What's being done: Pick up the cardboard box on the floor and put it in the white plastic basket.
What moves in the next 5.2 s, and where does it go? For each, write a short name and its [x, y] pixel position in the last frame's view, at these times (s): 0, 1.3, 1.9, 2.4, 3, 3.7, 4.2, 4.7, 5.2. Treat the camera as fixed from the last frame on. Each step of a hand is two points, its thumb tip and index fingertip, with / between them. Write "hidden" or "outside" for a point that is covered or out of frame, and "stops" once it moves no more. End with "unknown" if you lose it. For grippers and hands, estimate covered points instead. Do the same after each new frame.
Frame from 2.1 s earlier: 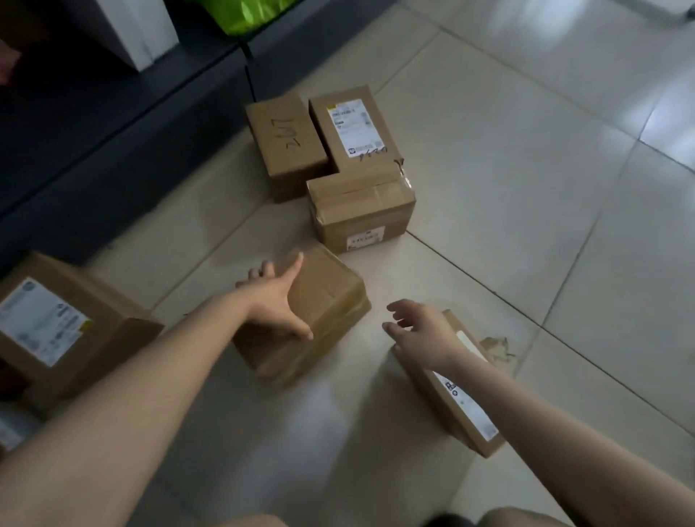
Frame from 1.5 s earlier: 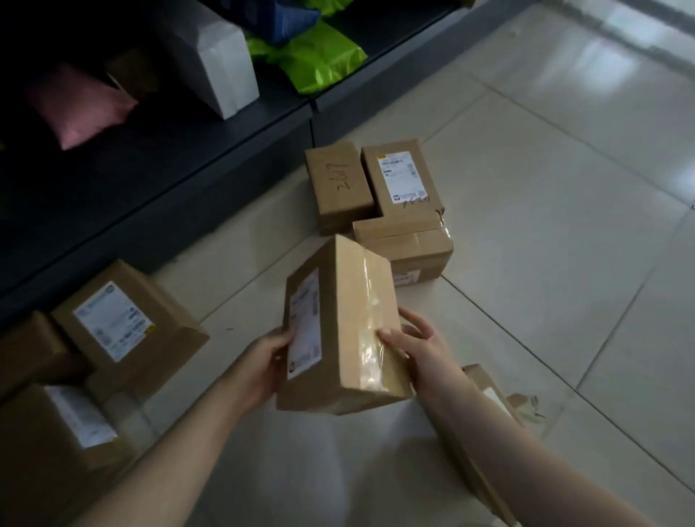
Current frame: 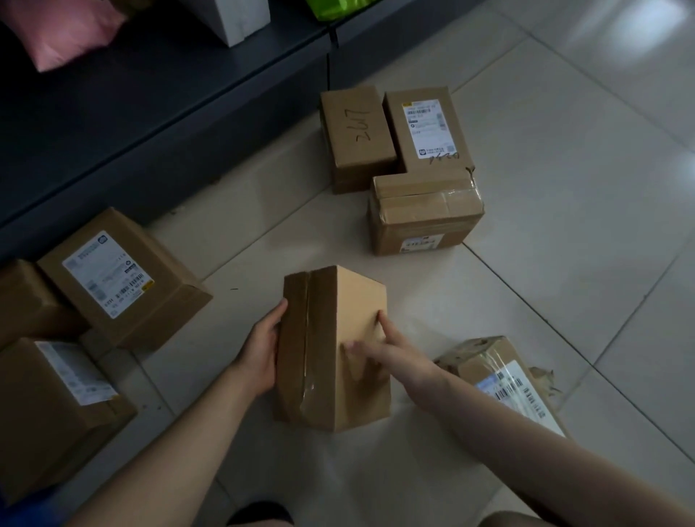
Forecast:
cardboard box with white and yellow shipping label: [333, 348] [339, 327] [309, 297] [298, 299] [312, 346] hidden hidden hidden hidden
cardboard box with yellowish tape seam: [425, 211] [412, 238] [420, 238] [399, 272] [302, 267] hidden hidden hidden hidden
left hand: [287, 296]/[316, 318] [323, 298]/[312, 270] [366, 273]/[355, 257] [393, 300]/[382, 265] [289, 297]/[275, 315] unknown
right hand: [344, 333]/[378, 310] [419, 265]/[445, 212] [463, 287]/[423, 280] [448, 273]/[415, 282] [343, 267]/[326, 282] unknown

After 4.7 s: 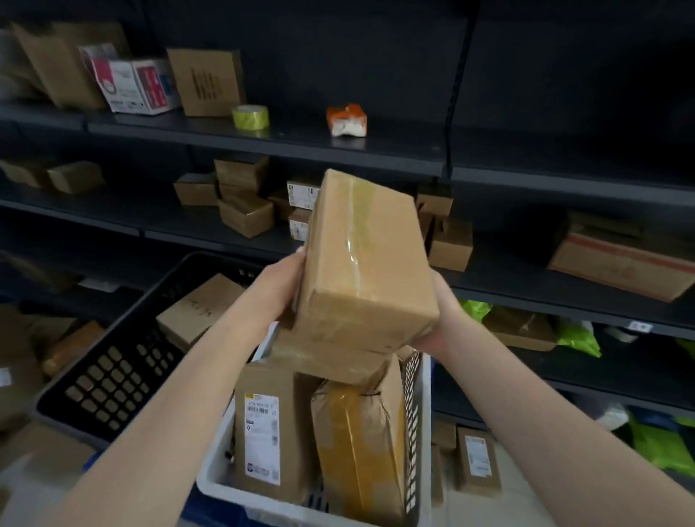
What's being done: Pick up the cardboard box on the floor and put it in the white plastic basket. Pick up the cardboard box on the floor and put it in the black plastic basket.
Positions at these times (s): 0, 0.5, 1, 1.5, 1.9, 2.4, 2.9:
cardboard box with white and yellow shipping label: [326, 356] [309, 290] [311, 283] [363, 325] hidden hidden hidden
cardboard box with yellowish tape seam: [366, 261] [371, 315] [374, 320] [348, 309] [348, 309] hidden hidden
left hand: [313, 244]/[317, 264] [320, 311]/[321, 302] [343, 269]/[338, 252] [583, 399]/[574, 382] [572, 426]/[558, 414] [466, 492]/[444, 471] [452, 492]/[420, 465]
right hand: [402, 264]/[388, 272] [384, 292]/[384, 305] [426, 327]/[421, 320] [647, 425]/[629, 411] [681, 449]/[673, 453] [501, 489]/[496, 477] [453, 459]/[444, 436]

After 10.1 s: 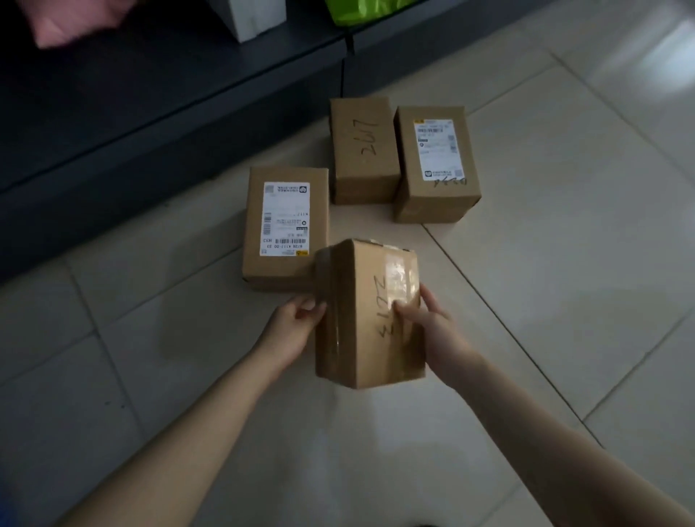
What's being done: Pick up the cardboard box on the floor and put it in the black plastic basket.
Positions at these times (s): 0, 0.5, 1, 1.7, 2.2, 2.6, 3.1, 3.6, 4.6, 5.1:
taped cardboard box marked 2613: [369, 313] [369, 305] [353, 334] hidden hidden hidden hidden hidden hidden hidden
cardboard box marked 2615: [286, 226] [281, 217] [302, 225] [405, 285] hidden hidden hidden hidden hidden hidden
left hand: [324, 304]/[325, 297] [322, 254]/[261, 211] [246, 269]/[260, 253] [351, 259]/[381, 284] unknown
right hand: [390, 304]/[397, 280] [394, 321]/[416, 300] [350, 244]/[326, 249] [430, 296]/[414, 300] unknown

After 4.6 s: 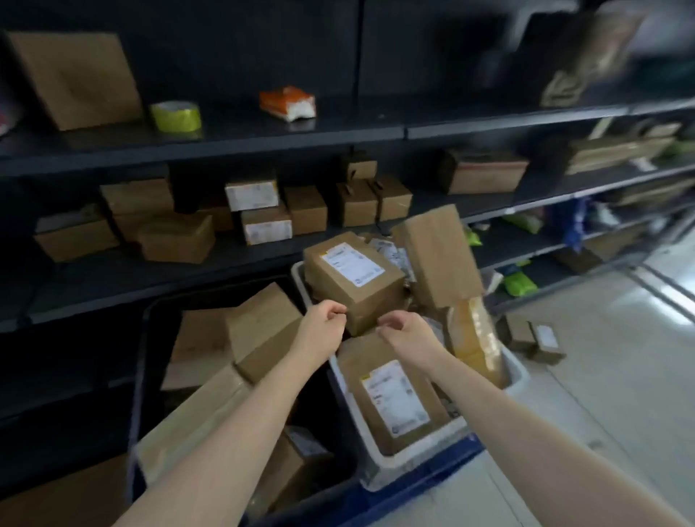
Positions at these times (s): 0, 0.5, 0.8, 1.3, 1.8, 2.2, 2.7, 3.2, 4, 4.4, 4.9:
cardboard box marked 2617: [516, 332] [516, 332] [516, 332] [516, 332] [516, 332] [518, 331] [527, 327] [573, 334] [645, 248] [638, 216] [599, 234]
labelled cardboard box marked 2620: [546, 341] [546, 341] [546, 341] [546, 341] [546, 341] [546, 341] [546, 341] [551, 343] [630, 291] [616, 273] [544, 333]
left hand: [340, 314]/[348, 311] [658, 314]/[648, 304] outside/[682, 305] [607, 278]/[611, 278] [533, 315]/[530, 315] [517, 330]/[504, 332] [521, 325]/[522, 325] [551, 326]/[553, 332] [628, 239]/[629, 253] [627, 219]/[635, 229] [581, 270]/[547, 284]
right hand: [376, 326]/[375, 319] outside/[687, 353] outside [661, 297]/[658, 296] [565, 320]/[560, 320] [527, 332]/[531, 325] [534, 328]/[534, 326] [586, 336]/[579, 340] [665, 248]/[657, 250] [647, 210]/[641, 219] [602, 217]/[625, 231]

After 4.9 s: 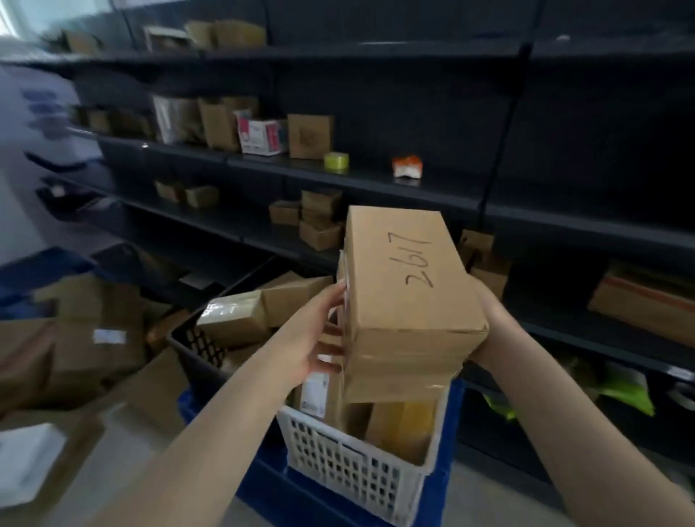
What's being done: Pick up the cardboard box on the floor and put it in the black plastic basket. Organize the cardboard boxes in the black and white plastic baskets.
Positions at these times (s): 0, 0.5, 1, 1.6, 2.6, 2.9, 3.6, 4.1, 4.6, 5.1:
cardboard box marked 2617: [410, 283] [258, 303] [285, 266] [276, 284] stops
labelled cardboard box marked 2620: [393, 380] [240, 359] [270, 327] [270, 327] [270, 327] [270, 327] [275, 311] [310, 277] [310, 288] [313, 290]
left hand: [348, 282]/[357, 300] [228, 289]/[236, 307] [250, 230]/[256, 238] [258, 256]/[260, 270] [293, 287]/[299, 292] [320, 329]/[321, 317] [277, 332]/[258, 305] [278, 283]/[282, 272] [260, 347]/[273, 321] [256, 346]/[275, 317]
right hand: [436, 278]/[430, 289] [283, 280]/[259, 295] [294, 236]/[273, 245] [269, 270]/[282, 279] [320, 299]/[327, 302] [357, 332]/[360, 332] [278, 331]/[293, 333] [309, 282]/[334, 287] [291, 298]/[322, 280] [258, 336]/[269, 332]

